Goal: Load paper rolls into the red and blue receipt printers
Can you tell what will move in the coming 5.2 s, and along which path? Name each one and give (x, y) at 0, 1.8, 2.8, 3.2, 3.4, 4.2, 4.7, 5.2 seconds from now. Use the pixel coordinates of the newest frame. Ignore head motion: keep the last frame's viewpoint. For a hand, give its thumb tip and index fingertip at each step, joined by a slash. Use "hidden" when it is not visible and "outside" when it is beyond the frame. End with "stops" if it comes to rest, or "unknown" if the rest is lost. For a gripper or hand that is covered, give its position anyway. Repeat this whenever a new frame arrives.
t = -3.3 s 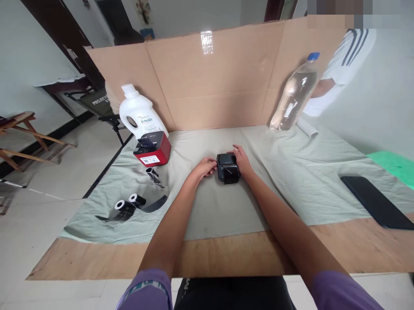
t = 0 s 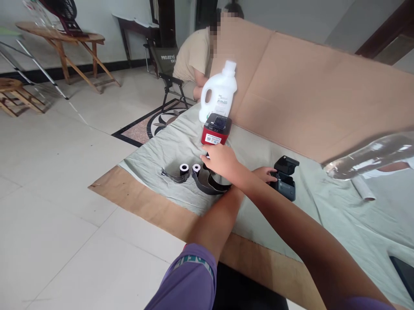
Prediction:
dark blue receipt printer: (285, 182) (306, 191) (293, 188) (289, 187) (288, 185) (284, 186) stops
black paper roll with white core: (197, 171) (307, 172) (301, 172) (285, 178) (283, 177) (281, 180) hidden hidden
left hand: (278, 181)/(277, 171) (310, 180)/(315, 169) (295, 193)/(276, 169) (295, 202)/(283, 185) (293, 201)/(282, 184) (285, 204)/(288, 206) (286, 206)/(288, 208) (286, 179)/(269, 169)
right hand: (202, 157)/(204, 154) (305, 169)/(294, 167) (303, 174)/(298, 169) (290, 179)/(288, 175) (288, 180)/(285, 174) (293, 174)/(291, 166) (286, 181)/(285, 173) (311, 187)/(291, 184)

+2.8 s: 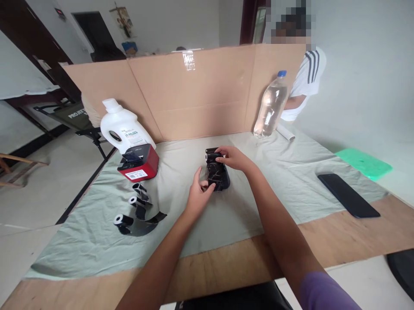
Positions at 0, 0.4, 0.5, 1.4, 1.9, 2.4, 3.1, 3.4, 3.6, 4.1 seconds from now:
dark blue receipt printer: (218, 175) (217, 175) (216, 173) (217, 175) (217, 178) (219, 176) (279, 151) stops
black paper roll with white core: (214, 158) (215, 167) (214, 167) (216, 170) hidden hidden hidden hidden hidden hidden
left hand: (216, 181)/(201, 166) (222, 188)/(214, 175) (221, 187)/(213, 175) (220, 193)/(225, 191) (221, 194)/(226, 194) (217, 167)/(208, 165) (278, 145)/(270, 143) (259, 152)/(253, 143) (136, 159)/(138, 154) (125, 163)/(132, 161)
right hand: (217, 159)/(214, 156) (219, 166)/(218, 162) (220, 167)/(216, 163) (220, 160)/(217, 153) (218, 169)/(217, 161) (230, 165)/(220, 170) (297, 140)/(283, 148) (309, 133)/(305, 128) (236, 142)/(237, 132) (140, 176)/(152, 152)

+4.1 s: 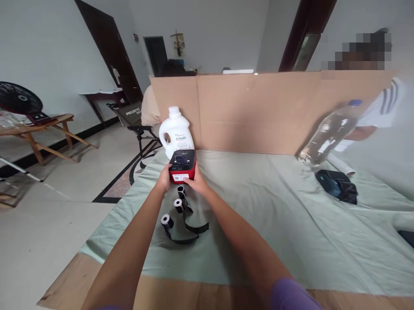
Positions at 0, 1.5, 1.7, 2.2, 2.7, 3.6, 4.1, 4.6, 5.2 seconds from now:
red receipt printer with black lid: (182, 167) (269, 200) (270, 201) (271, 201) (271, 202) (269, 203) (268, 204) (264, 197) (261, 198)
white paper roll with black strip: hidden hidden hidden hidden hidden (266, 198) (263, 188) (142, 196) (144, 208)
left hand: (172, 165)/(178, 164) (254, 205)/(249, 185) (254, 205)/(251, 186) (256, 206)/(255, 202) (248, 198)/(253, 199) (268, 214)/(271, 208) (255, 209)/(256, 198) (231, 192)/(239, 192) (230, 193)/(237, 193)
right hand: (183, 180)/(196, 159) (270, 219)/(286, 194) (270, 220)/(287, 194) (271, 221)/(283, 194) (273, 219)/(282, 194) (276, 190)/(269, 190) (265, 192)/(261, 188) (131, 201)/(132, 194) (135, 210)/(145, 202)

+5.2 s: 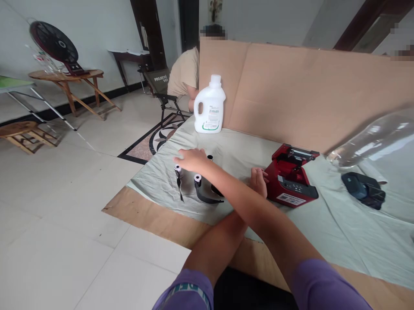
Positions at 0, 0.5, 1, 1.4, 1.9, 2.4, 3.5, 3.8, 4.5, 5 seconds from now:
red receipt printer with black lid: (290, 180) (291, 182) (294, 183) (297, 185) (293, 184) (293, 183) (290, 184) (287, 179) (209, 135) (212, 138)
black paper roll with white core: (198, 181) (201, 180) (302, 155) (288, 176) (286, 176) (285, 179) hidden hidden hidden hidden
right hand: (175, 163)/(180, 161) (207, 181)/(203, 178) (316, 164)/(318, 160) (300, 178)/(301, 174) (302, 180)/(294, 174) (296, 174)/(294, 174) (312, 183)/(304, 172) (294, 193)/(308, 173) unknown

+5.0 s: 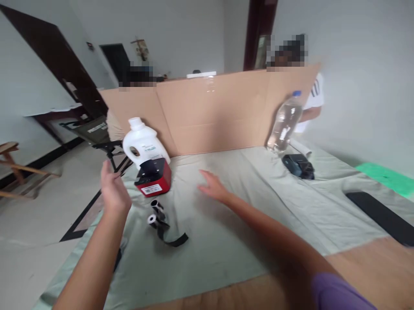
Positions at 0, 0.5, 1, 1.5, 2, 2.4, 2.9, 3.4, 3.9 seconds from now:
dark blue receipt printer: (298, 166) (272, 179) (242, 193) (237, 198) stops
left hand: (128, 173)/(120, 162) (282, 261)/(283, 235) (284, 273)/(284, 243) (247, 223)/(250, 227) (226, 208)/(228, 194) (225, 206)/(230, 198) (222, 205)/(227, 196) (224, 198)/(227, 196) (231, 198)/(226, 190)

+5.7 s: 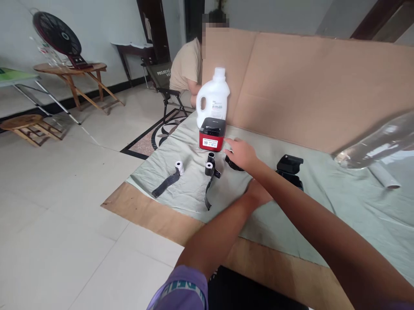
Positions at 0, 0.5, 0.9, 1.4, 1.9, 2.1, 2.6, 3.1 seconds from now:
dark blue receipt printer: (290, 175) (289, 181) (288, 185) (285, 183) (286, 185) (286, 184) (286, 188) (285, 192)
black paper roll with white core: (209, 169) (208, 170) (289, 163) (293, 173) (293, 179) (294, 182) (294, 182) hidden
right hand: (224, 152)/(223, 145) (209, 168)/(204, 166) (293, 167)/(285, 158) (299, 176)/(290, 170) (293, 178)/(290, 171) (293, 170)/(300, 161) (300, 170)/(297, 166) (294, 180)/(289, 171)

